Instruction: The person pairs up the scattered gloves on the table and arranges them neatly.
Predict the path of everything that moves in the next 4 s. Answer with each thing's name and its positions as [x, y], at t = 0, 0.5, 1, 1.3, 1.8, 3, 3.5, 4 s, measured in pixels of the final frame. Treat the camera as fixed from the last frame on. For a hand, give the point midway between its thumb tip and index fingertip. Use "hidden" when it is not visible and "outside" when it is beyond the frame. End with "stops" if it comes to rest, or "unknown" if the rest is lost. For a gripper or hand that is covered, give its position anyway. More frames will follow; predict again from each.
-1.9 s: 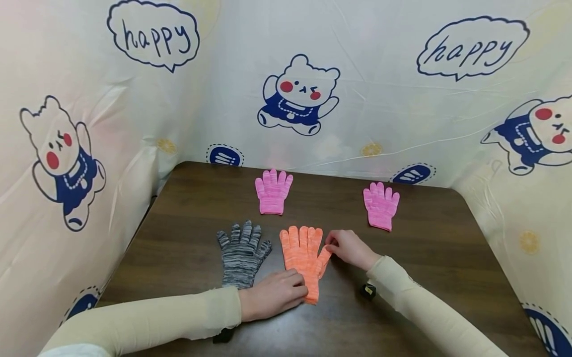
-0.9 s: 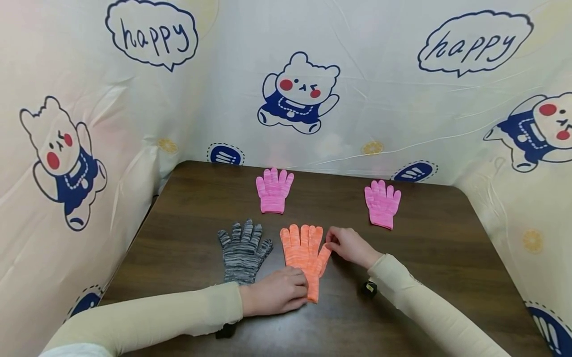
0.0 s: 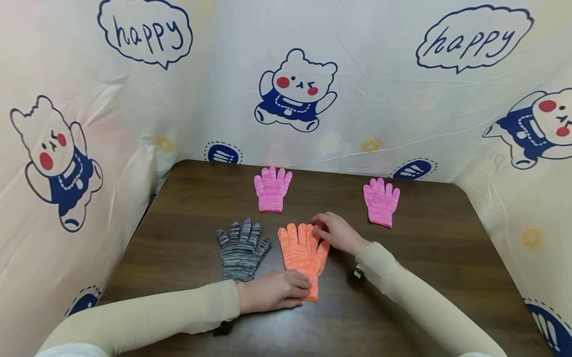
right hand: [304, 229] [305, 227] [307, 226] [309, 228] [314, 241] [309, 241] [310, 241] [313, 238]

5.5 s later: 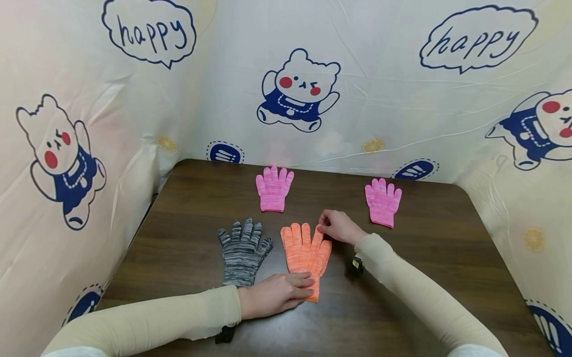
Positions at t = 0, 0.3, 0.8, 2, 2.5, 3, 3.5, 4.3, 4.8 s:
right hand: [310, 228] [299, 227] [301, 226] [287, 223] [288, 226] [279, 228] [276, 227] [307, 221] [319, 250]

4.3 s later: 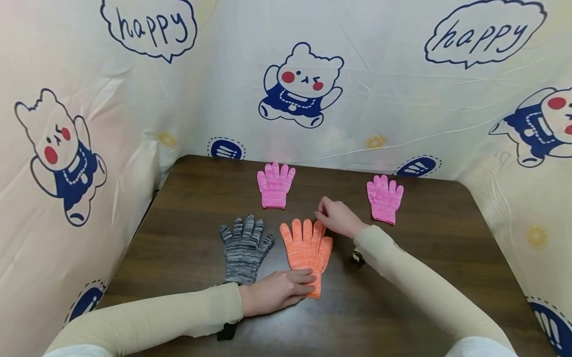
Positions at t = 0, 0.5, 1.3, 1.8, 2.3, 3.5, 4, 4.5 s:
right hand: [309, 218] [320, 247] [322, 256] [319, 260] [316, 263] [323, 247] [325, 237] [311, 225]

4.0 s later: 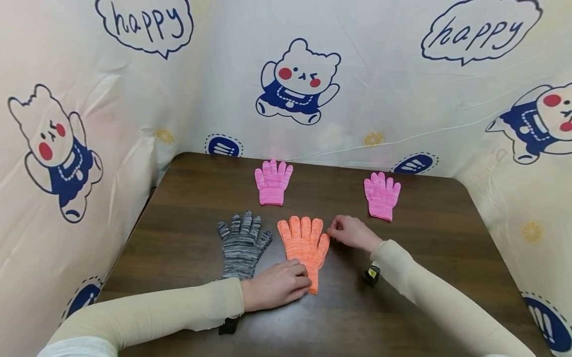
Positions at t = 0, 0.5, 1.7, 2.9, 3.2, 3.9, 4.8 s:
right hand: [322, 234] [308, 222] [283, 221] [299, 215] [311, 224] [324, 236] [303, 216]

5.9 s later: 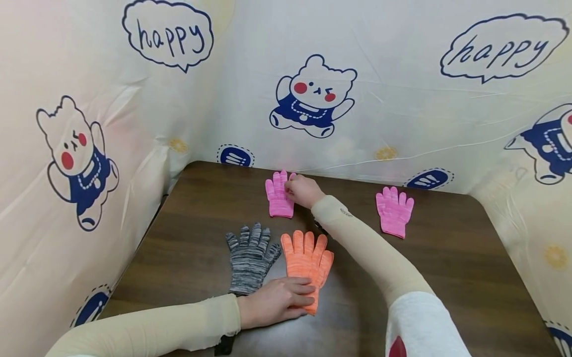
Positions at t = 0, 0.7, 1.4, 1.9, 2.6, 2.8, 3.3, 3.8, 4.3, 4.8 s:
pink knit glove: [281, 195] [282, 195] [288, 197] [306, 201] [333, 214] [339, 217] [352, 229] [358, 250] [362, 270] [360, 277]
right hand: [279, 195] [279, 194] [286, 193] [304, 197] [330, 208] [337, 212] [352, 223] [357, 245] [359, 268] [358, 277]

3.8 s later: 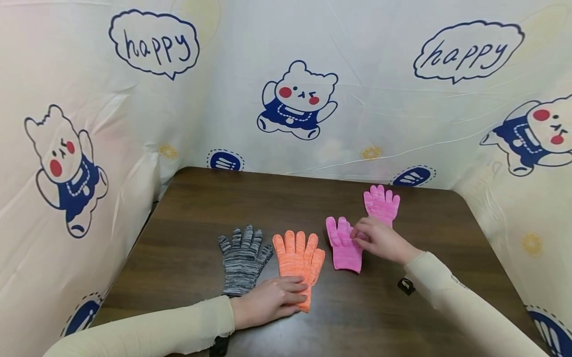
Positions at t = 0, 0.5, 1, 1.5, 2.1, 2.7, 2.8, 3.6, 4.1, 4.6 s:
pink knit glove: [346, 246] [350, 265] [348, 271] stops
right hand: [345, 242] [348, 263] [347, 273] [346, 273] [349, 273] [349, 273] [349, 272] [351, 270] [351, 270] [359, 252]

